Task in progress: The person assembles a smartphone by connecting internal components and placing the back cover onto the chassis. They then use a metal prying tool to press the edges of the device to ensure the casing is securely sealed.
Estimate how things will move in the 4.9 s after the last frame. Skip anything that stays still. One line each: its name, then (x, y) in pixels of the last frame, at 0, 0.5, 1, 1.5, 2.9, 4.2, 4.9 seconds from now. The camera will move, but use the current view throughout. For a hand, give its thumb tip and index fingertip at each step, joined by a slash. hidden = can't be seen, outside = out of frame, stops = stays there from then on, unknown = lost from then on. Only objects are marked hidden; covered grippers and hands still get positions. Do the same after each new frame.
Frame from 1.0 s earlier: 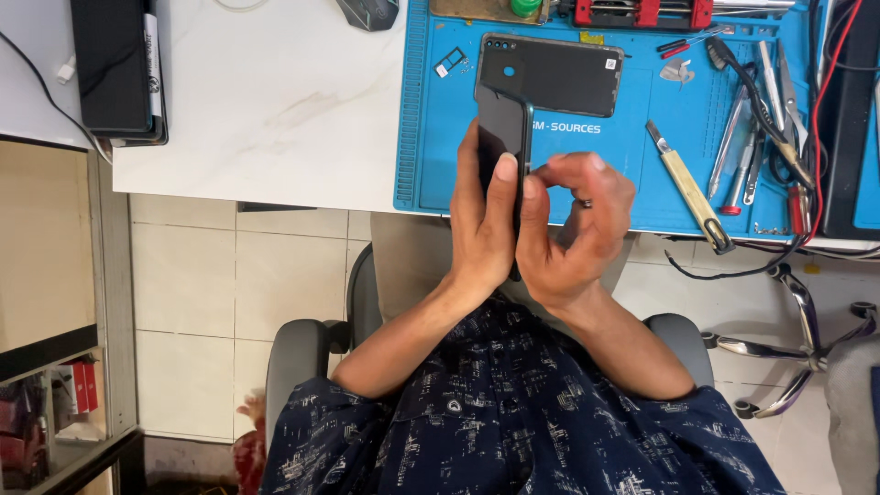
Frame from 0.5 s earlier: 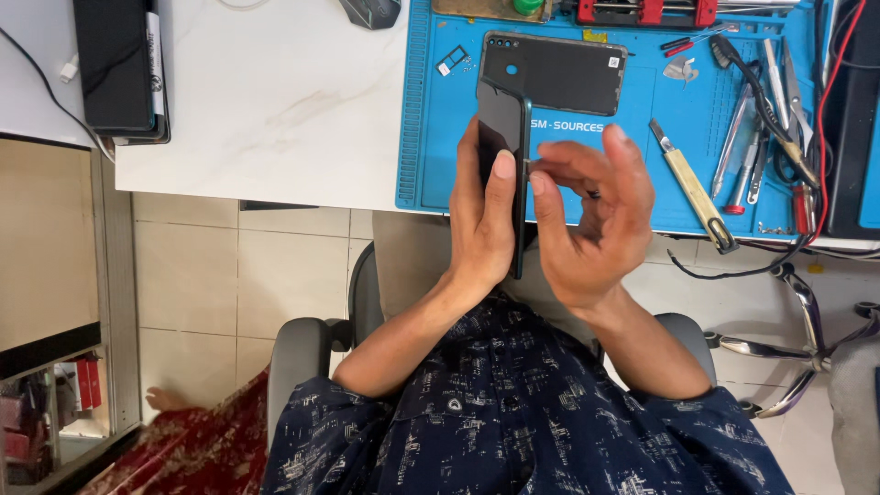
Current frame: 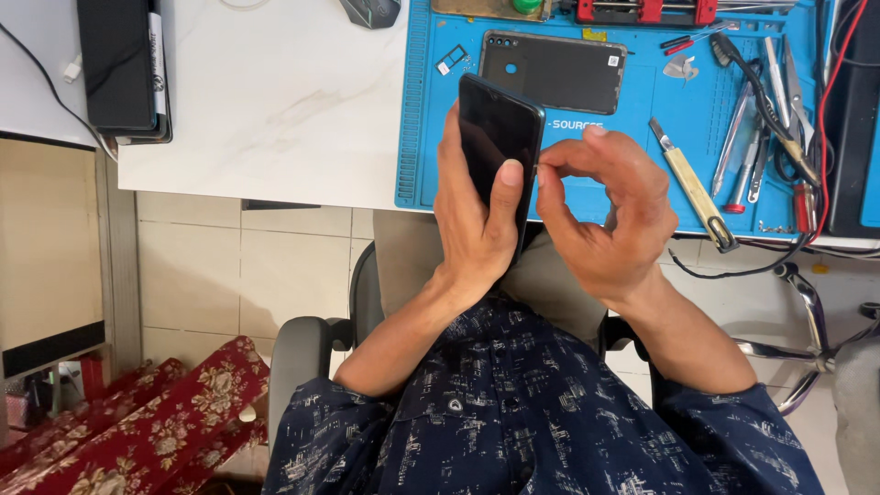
black smartphone without back cover: (500, 165) (507, 170) (521, 175) (489, 175) (505, 206) stops
left hand: (510, 173)/(456, 107) (508, 168)/(478, 115) (513, 161)/(505, 127) (505, 184)/(538, 134) (546, 227)/(539, 193) (546, 220)/(520, 197) (541, 227)/(526, 196)
right hand: (546, 168)/(595, 133) (544, 169)/(573, 170) (542, 212)/(566, 230) (635, 190)/(688, 166) (565, 195)/(613, 191) (552, 201)/(586, 198) (570, 208)/(660, 191)

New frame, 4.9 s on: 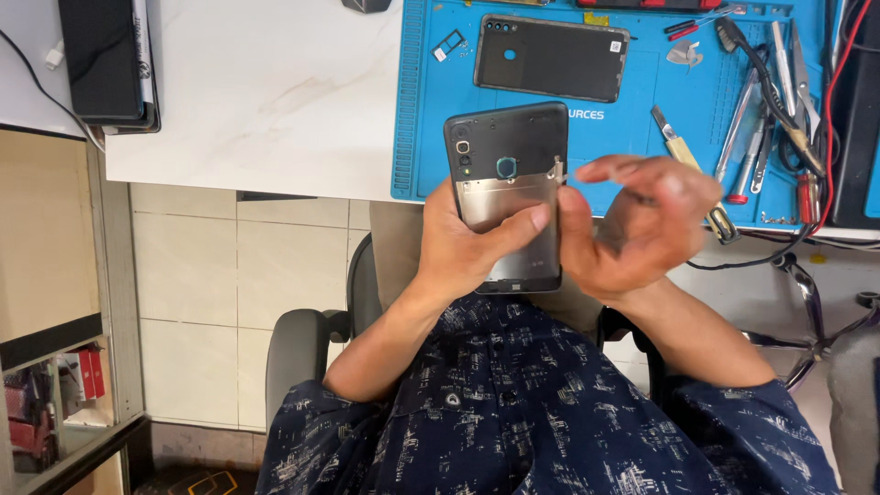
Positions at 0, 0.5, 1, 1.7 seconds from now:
left hand: (541, 220)/(525, 188) (550, 222)/(542, 201) (537, 202)/(523, 176) (501, 204)/(514, 220)
right hand: (571, 200)/(665, 183) (580, 192)/(656, 169) (566, 181)/(625, 174) (580, 221)/(671, 177)

